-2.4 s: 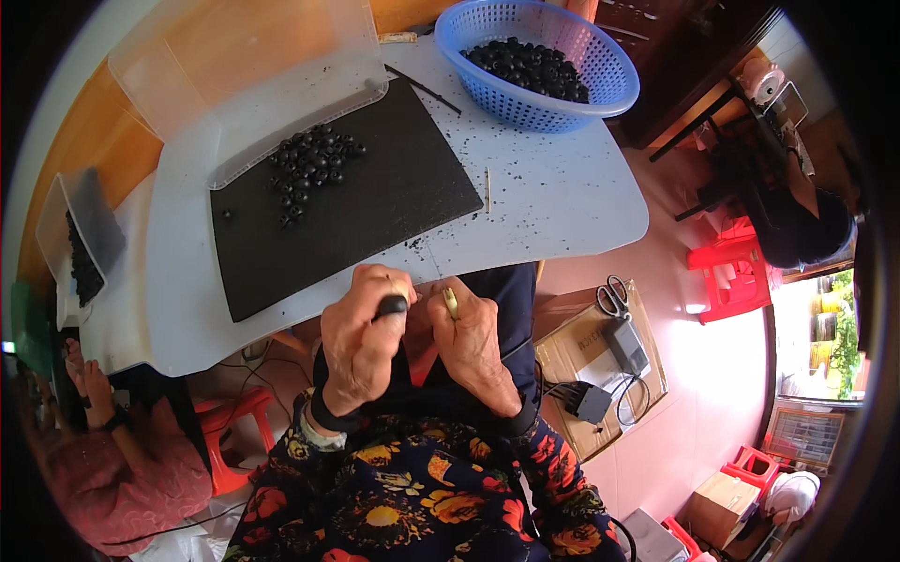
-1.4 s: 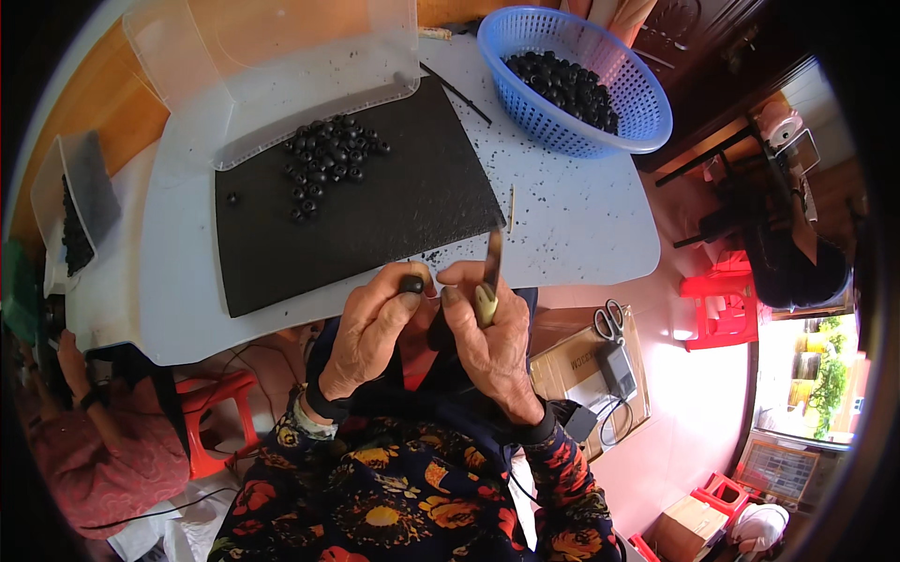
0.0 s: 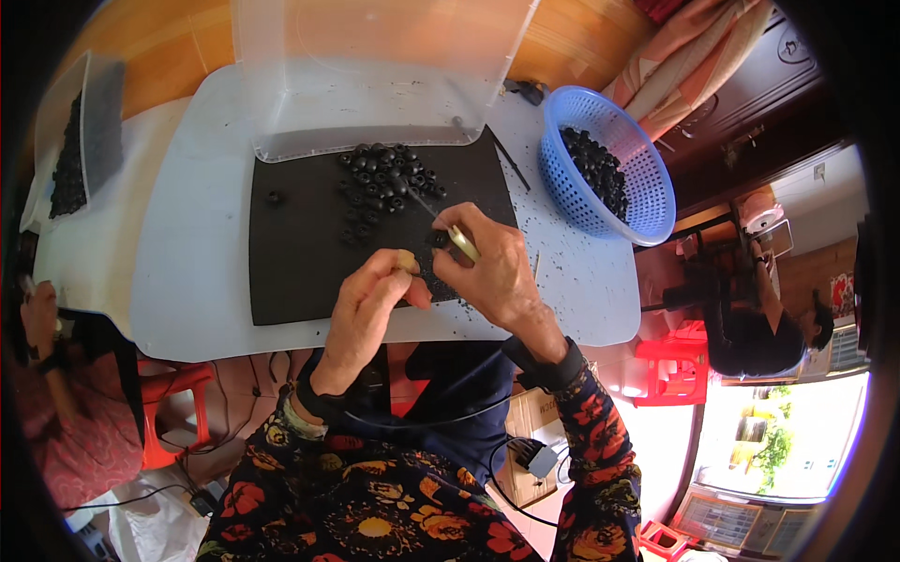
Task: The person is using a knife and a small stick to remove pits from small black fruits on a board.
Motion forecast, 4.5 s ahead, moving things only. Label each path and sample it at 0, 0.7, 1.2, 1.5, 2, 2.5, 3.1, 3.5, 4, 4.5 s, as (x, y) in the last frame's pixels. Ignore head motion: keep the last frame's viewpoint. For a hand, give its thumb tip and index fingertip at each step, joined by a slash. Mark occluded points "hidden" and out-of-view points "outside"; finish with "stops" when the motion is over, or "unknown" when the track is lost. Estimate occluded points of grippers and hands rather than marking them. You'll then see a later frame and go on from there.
small knife with pale green handle: (442, 222) (455, 270) (477, 300) (459, 309) (457, 313) (513, 266) (516, 288) (619, 209) (355, 221) (278, 231)
small black fruit: (439, 239) (446, 280) (454, 292) (457, 297) (457, 301) (462, 321) (479, 298) hidden hidden hidden
left hand: (399, 271)/(418, 271) (442, 284)/(464, 286) (458, 299)/(465, 302) (455, 305)/(468, 302) (458, 309)/(463, 310) (459, 331)/(478, 324) (479, 309)/(487, 308) (454, 289)/(470, 297) (386, 319)/(410, 326) (381, 313)/(394, 327)
right hand: (446, 253)/(451, 229) (457, 305)/(442, 269) (476, 317)/(495, 318) (461, 328)/(484, 320) (463, 322)/(480, 316) (504, 275)/(508, 298) (481, 306)/(484, 291) (587, 198)/(598, 193) (372, 238)/(357, 212) (306, 236)/(296, 215)

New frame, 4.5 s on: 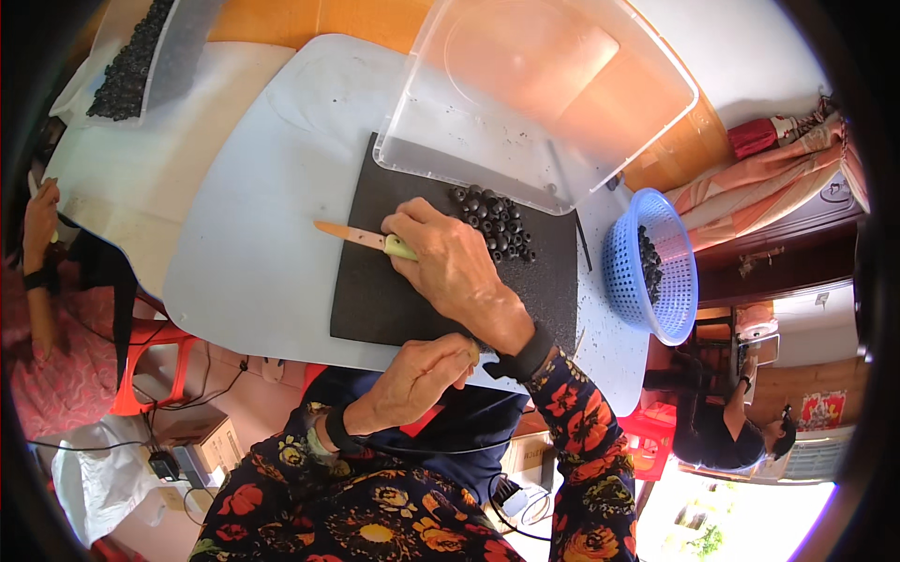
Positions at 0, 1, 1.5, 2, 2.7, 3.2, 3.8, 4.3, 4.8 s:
small knife with pale green handle: (371, 240) (449, 238) (530, 272) (546, 324) (569, 336) (571, 344) (515, 368) (508, 370) (508, 368)
small black fruit: hidden hidden (501, 294) (516, 329) (525, 340) (525, 345) (520, 357) stops
left hand: (466, 357)/(468, 369) (460, 354)/(469, 361) (475, 346)/(484, 351) (518, 338)/(515, 333) (527, 353)/(519, 324) (530, 355)/(520, 351) (519, 367)/(521, 366) (524, 369)/(514, 372) (522, 369)/(514, 373)
right hand: (398, 255)/(397, 232) (458, 270)/(460, 247) (499, 299)/(502, 282) (511, 341)/(519, 325) (529, 348)/(527, 339) (535, 348)/(527, 340) (514, 381)/(529, 375) (506, 381)/(522, 375) (513, 378)/(523, 374)

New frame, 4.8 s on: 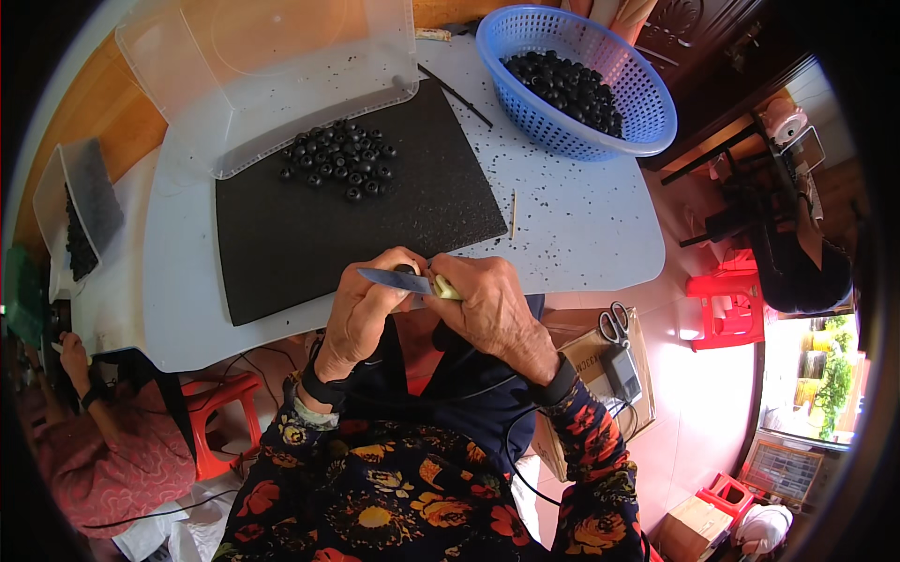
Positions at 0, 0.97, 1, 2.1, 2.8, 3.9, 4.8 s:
small knife with pale green handle: (415, 284) (426, 298) (425, 298) (467, 263) (413, 291) (478, 263) (602, 81)
small black fruit: (404, 270) (405, 286) (405, 286) (415, 291) (411, 283) (419, 302) hidden
left hand: (403, 279)/(418, 287) (402, 295)/(408, 310) (403, 295)/(408, 310) (416, 309)/(426, 302) (406, 297)/(411, 272) (420, 311)/(427, 288) (388, 267)/(382, 233)
right hand: (428, 292)/(440, 282) (430, 299)/(454, 292) (429, 300)/(453, 293) (454, 277)/(470, 278) (415, 312)/(439, 303) (431, 290)/(436, 315) (557, 93)/(582, 82)

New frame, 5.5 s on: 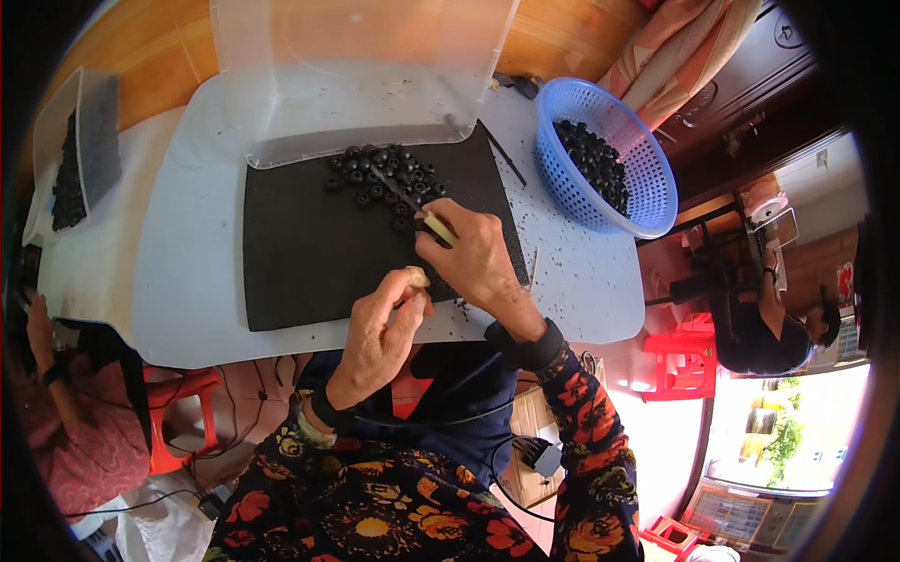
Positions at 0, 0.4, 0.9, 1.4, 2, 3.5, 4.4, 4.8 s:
small knife with pale green handle: (416, 209) (449, 256) (457, 259) (465, 233) (416, 263) (463, 324) (462, 314) (515, 273)
small black fruit: (420, 225) (437, 269) (441, 265) (419, 266) hidden (466, 313) (467, 305) (489, 340)
left hand: (420, 300)/(423, 278) (432, 285)/(441, 270) (431, 274)/(449, 283) (411, 274)/(436, 268) (416, 282)/(430, 285) (469, 323)/(473, 323) (460, 315)/(471, 310) (489, 351)/(502, 338)
right hand: (427, 236)/(427, 218) (442, 278)/(432, 259) (455, 283)/(455, 254) (474, 258)/(472, 239) (435, 289)/(433, 264) (465, 342)/(483, 329) (458, 335)/(483, 329) (511, 295)/(514, 312)

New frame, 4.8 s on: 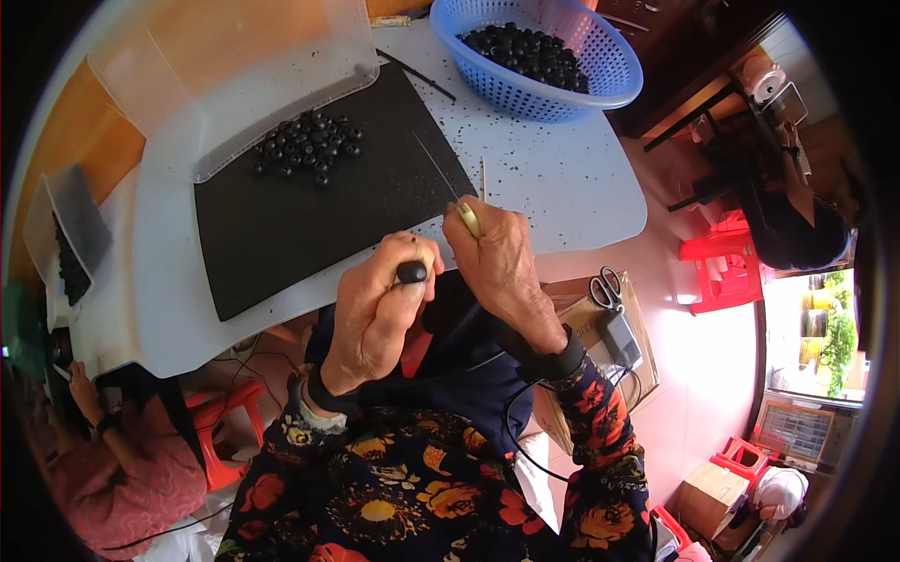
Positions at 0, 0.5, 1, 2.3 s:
small knife with pale green handle: (454, 194) (438, 228) (524, 53) (372, 204)
small black fruit: (411, 271) (412, 252) hidden hidden
left hand: (412, 284)/(429, 267) (418, 262)/(416, 244) (360, 228)/(370, 216) (366, 238)/(390, 246)
right hand: (456, 219)/(468, 238) (410, 260)/(423, 239) (477, 73)/(494, 62) (383, 224)/(373, 198)

